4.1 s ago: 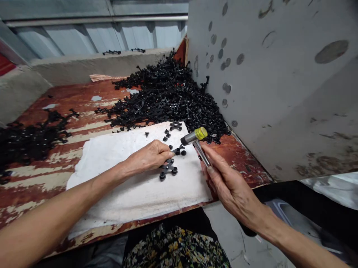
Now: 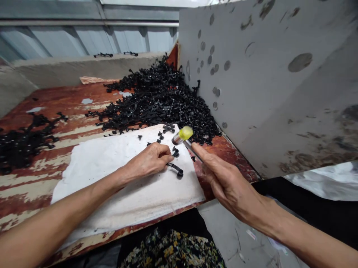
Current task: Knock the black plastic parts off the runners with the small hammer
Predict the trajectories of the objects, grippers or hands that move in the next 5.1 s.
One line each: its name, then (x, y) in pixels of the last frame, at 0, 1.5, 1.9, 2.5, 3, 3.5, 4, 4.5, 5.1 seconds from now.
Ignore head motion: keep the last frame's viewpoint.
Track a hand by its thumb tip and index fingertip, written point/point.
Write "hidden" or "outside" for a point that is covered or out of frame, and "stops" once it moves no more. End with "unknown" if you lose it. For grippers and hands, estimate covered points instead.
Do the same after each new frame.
small hammer with yellow tip: (194, 151) hidden hidden (211, 155) (196, 173) (192, 176) (190, 174) (193, 171) (193, 171)
black plastic cross-shaped linkage: hidden hidden hidden (123, 118) (172, 170) (163, 169) (157, 159) (158, 155) (159, 155)
left hand: (173, 158)/(167, 164) (56, 112)/(56, 113) (113, 114)/(110, 115) (138, 106)/(135, 108) (166, 175)/(179, 168) (154, 160)/(148, 171) (161, 154)/(155, 162) (158, 150)/(155, 156) (159, 151)/(155, 157)

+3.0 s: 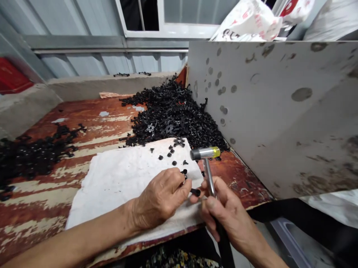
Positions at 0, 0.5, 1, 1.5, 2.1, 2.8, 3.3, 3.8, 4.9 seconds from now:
small hammer with yellow tip: (212, 191) (207, 192) (204, 191) (206, 187) (206, 187) (206, 187) (206, 187) (196, 169) (183, 161)
black plastic cross-shaped linkage: (189, 185) (178, 184) (171, 173) (171, 169) stops
left hand: (183, 190)/(195, 184) (170, 175)/(163, 185) (176, 168)/(169, 176) (170, 164)/(168, 169) (171, 164)/(168, 171) (170, 164)/(166, 170) (171, 164)/(167, 172) (170, 164)/(163, 172) (168, 163)/(163, 172)
right hand: (204, 192)/(201, 190) (196, 193)/(198, 195) (195, 190)/(192, 191) (198, 185)/(198, 190) (197, 185)/(196, 191) (198, 185)/(198, 192) (198, 185)/(196, 191) (199, 179)/(188, 156) (201, 177)/(184, 156)

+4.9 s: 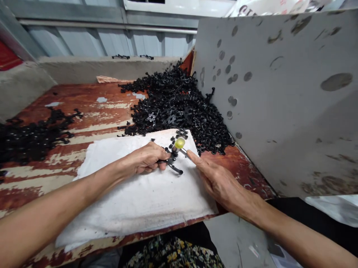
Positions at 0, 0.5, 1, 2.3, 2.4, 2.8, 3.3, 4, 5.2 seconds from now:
small hammer with yellow tip: (187, 154) (190, 155) (191, 166) (198, 169) (203, 167) stops
black plastic cross-shaped linkage: (171, 161) (170, 164) (156, 170) (176, 173) (173, 169) (176, 159) stops
left hand: (170, 156)/(165, 165) (170, 155)/(165, 162) (159, 176)/(152, 175) (182, 167)/(175, 169) (177, 162)/(173, 163) (174, 154)/(173, 157) (176, 155)/(172, 155) (176, 154)/(172, 154) (174, 154)/(170, 152)
right hand: (205, 172)/(188, 148) (205, 172)/(190, 151) (200, 178)/(188, 157) (190, 167)/(190, 158) (195, 167)/(195, 158) (203, 167)/(200, 160) (203, 166)/(200, 160) (203, 166)/(200, 159) (205, 171)/(198, 155)

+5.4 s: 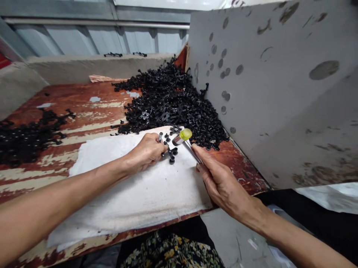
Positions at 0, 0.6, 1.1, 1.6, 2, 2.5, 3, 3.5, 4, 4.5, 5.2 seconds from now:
small hammer with yellow tip: (196, 157) (193, 149) (190, 152) (194, 170) (192, 170) (193, 170) (191, 171) (163, 143) (169, 140) (169, 145) (186, 152)
black plastic cross-shaped linkage: (169, 153) (169, 153) (169, 154) (148, 163) (148, 162) (148, 161) (145, 160) (143, 159) (143, 158) (144, 159) (160, 156)
left hand: (168, 148)/(164, 147) (169, 150)/(165, 147) (170, 151)/(165, 148) (152, 150)/(146, 158) (152, 150)/(148, 158) (153, 150)/(148, 157) (152, 151)/(143, 159) (148, 150)/(139, 157) (149, 153)/(138, 159) (151, 151)/(139, 158) (145, 153)/(140, 165)
right hand: (203, 168)/(190, 145) (204, 172)/(190, 145) (203, 174)/(189, 149) (195, 172)/(189, 156) (191, 174)/(186, 158) (191, 174)/(187, 159) (193, 175)/(186, 159) (177, 157)/(159, 137) (178, 154)/(162, 130) (178, 159)/(161, 139) (174, 151)/(180, 155)

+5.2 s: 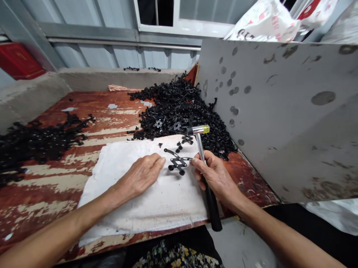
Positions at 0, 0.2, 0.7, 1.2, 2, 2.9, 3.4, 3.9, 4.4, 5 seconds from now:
small hammer with yellow tip: (202, 159) (194, 164) (203, 162) (203, 162) (201, 160) (189, 149) (216, 154) (240, 161) (249, 163) (248, 162)
black plastic cross-shaped linkage: (178, 162) (171, 168) (173, 158) (175, 158) (175, 158) (175, 158) (170, 155) hidden hidden hidden
left hand: (165, 157)/(160, 169) (177, 159)/(168, 168) (177, 152)/(171, 159) (178, 153)/(171, 159) (177, 153)/(170, 160) (178, 154)/(170, 159) (169, 148)/(161, 155) unknown
right hand: (191, 158)/(196, 162) (185, 164)/(189, 169) (196, 160)/(195, 169) (196, 160)/(196, 169) (200, 159)/(196, 168) (202, 161)/(190, 141) (215, 155)/(211, 144) (236, 160)/(230, 157) (248, 161)/(236, 158) (249, 160)/(239, 160)

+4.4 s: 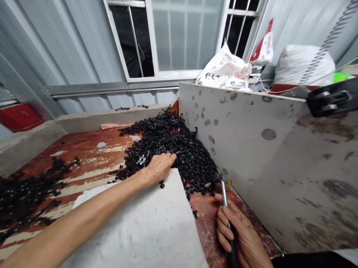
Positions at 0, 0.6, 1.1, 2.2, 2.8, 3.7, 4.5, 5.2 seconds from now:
handful of black plastic parts: hidden hidden (183, 151) (183, 145) (166, 145) (157, 133) hidden hidden
left hand: (164, 162)/(170, 162) (189, 159)/(187, 156) (174, 140)/(180, 137) (186, 148)/(187, 148) (169, 146)/(171, 144) (165, 135)/(167, 134) (210, 162)/(206, 153) (199, 156)/(202, 154)
right hand: (222, 204)/(215, 198) (224, 201)/(218, 199) (225, 202)/(216, 198) (227, 201)/(218, 196) (227, 201)/(219, 195) (230, 203)/(220, 194) (228, 202)/(222, 197) (229, 204)/(223, 197)

